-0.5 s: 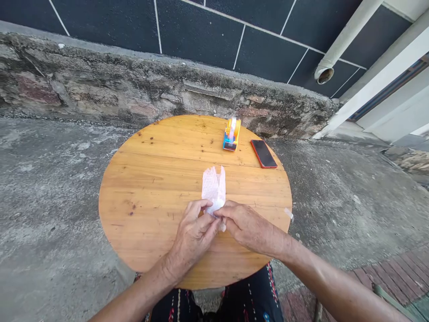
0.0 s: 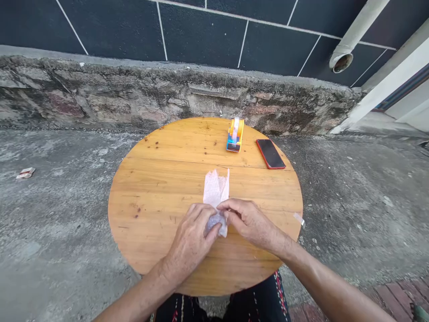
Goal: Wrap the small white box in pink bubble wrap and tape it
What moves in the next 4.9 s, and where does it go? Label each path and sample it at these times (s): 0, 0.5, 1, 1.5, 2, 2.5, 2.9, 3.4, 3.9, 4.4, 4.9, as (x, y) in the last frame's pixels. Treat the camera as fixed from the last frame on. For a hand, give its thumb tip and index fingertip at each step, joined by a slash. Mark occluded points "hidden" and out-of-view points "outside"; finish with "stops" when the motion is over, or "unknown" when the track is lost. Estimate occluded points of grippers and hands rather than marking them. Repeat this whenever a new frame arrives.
right hand: (229, 213)/(216, 214) (228, 199)/(222, 204) (225, 200)/(222, 205) (220, 200)/(215, 204) (221, 200)/(217, 204) (223, 198)/(213, 196) (230, 182)/(219, 179) (218, 178)/(210, 170) (233, 206)/(218, 204) (238, 210)/(229, 203) (236, 226)/(228, 207)

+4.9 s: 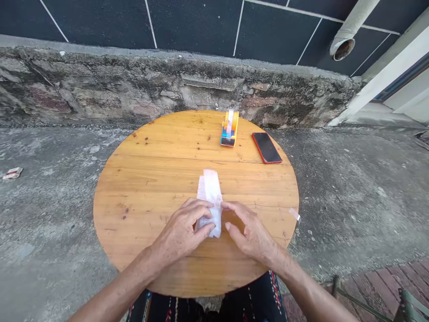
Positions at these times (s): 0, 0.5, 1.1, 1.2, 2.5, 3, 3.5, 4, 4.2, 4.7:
left hand: (210, 222)/(211, 223) (211, 223)/(211, 224) (209, 222)/(211, 223) (209, 222)/(210, 223) (214, 213)/(211, 218) (214, 203)/(210, 212) (211, 215)/(217, 206) (201, 226)/(221, 207) (203, 224)/(219, 208) (202, 229)/(210, 203)
right hand: (229, 225)/(220, 206) (220, 231)/(217, 205) (217, 227)/(210, 206) (217, 230)/(210, 208) (216, 226)/(214, 220) (212, 220)/(213, 213) (212, 213)/(214, 215) (214, 213)/(210, 208) (213, 213)/(209, 202) (211, 213)/(209, 209)

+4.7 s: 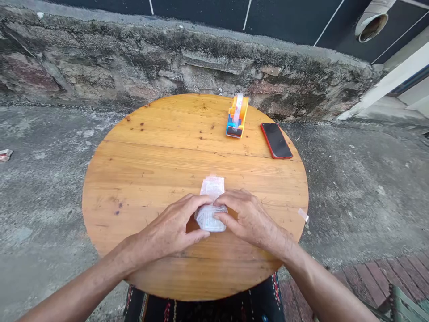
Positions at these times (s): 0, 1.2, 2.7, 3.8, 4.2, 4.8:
small white box in pink bubble wrap: (212, 210) (213, 210) (214, 202) (212, 210) stops
left hand: (204, 230)/(214, 203) (204, 229)/(215, 207) (214, 194)/(217, 193) (206, 218)/(213, 208) stops
right hand: (215, 214)/(212, 209) (224, 203)/(221, 206) (216, 195)/(211, 192) (212, 202)/(215, 198) (218, 195)/(217, 198) (211, 189)/(209, 191)

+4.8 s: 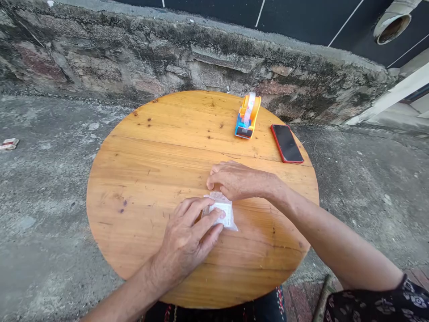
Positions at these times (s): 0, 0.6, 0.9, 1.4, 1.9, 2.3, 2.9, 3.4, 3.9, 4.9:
right hand: (219, 192)/(218, 194) (226, 185)/(221, 189) (229, 185)/(228, 190) (229, 189)/(227, 195) (229, 193)/(228, 201) (227, 196)/(226, 205) (224, 200)/(228, 211) (235, 217)/(220, 209) (257, 235)/(238, 219) (277, 282)/(263, 273)

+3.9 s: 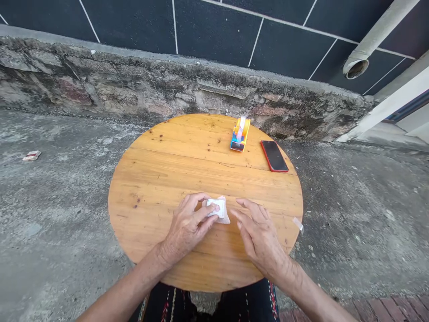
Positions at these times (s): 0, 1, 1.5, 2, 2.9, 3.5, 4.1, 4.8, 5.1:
left hand: (212, 214)/(216, 209) (211, 218)/(216, 209) (192, 257)/(194, 240) (193, 263)/(196, 248) (182, 275)/(187, 261) (196, 238)/(191, 221) (207, 223)/(204, 209) (205, 227)/(208, 209) (204, 229)/(212, 211)
right hand: (244, 223)/(229, 211) (261, 265)/(249, 255) unknown

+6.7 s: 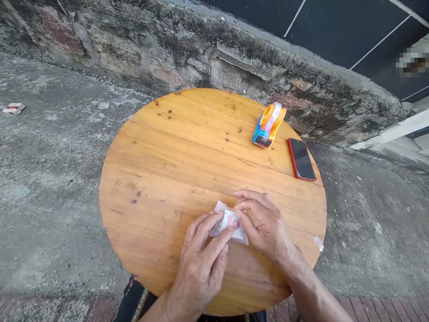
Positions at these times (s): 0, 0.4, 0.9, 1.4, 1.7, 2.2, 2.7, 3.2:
small white box in pink bubble wrap: (229, 223) (231, 223) (232, 228) (233, 229) (236, 222) (235, 231) (241, 216) (243, 215)
strip of clear tape: hidden (238, 206) (239, 203) (244, 202) (256, 196) (259, 185) (260, 167) (256, 159)
left hand: (220, 244)/(237, 228) (220, 243)/(237, 229) (224, 248)/(233, 244) (228, 245)/(229, 224) (229, 244)/(236, 224) (218, 263)/(232, 251) (226, 246)/(241, 236) (229, 246)/(244, 238)
right hand: (241, 211)/(236, 215) (243, 204)/(238, 208) (243, 199)/(241, 205) (250, 199)/(248, 205) (261, 189)/(262, 196) (266, 176)/(263, 183) (265, 159)/(262, 164) (261, 151)/(259, 156)

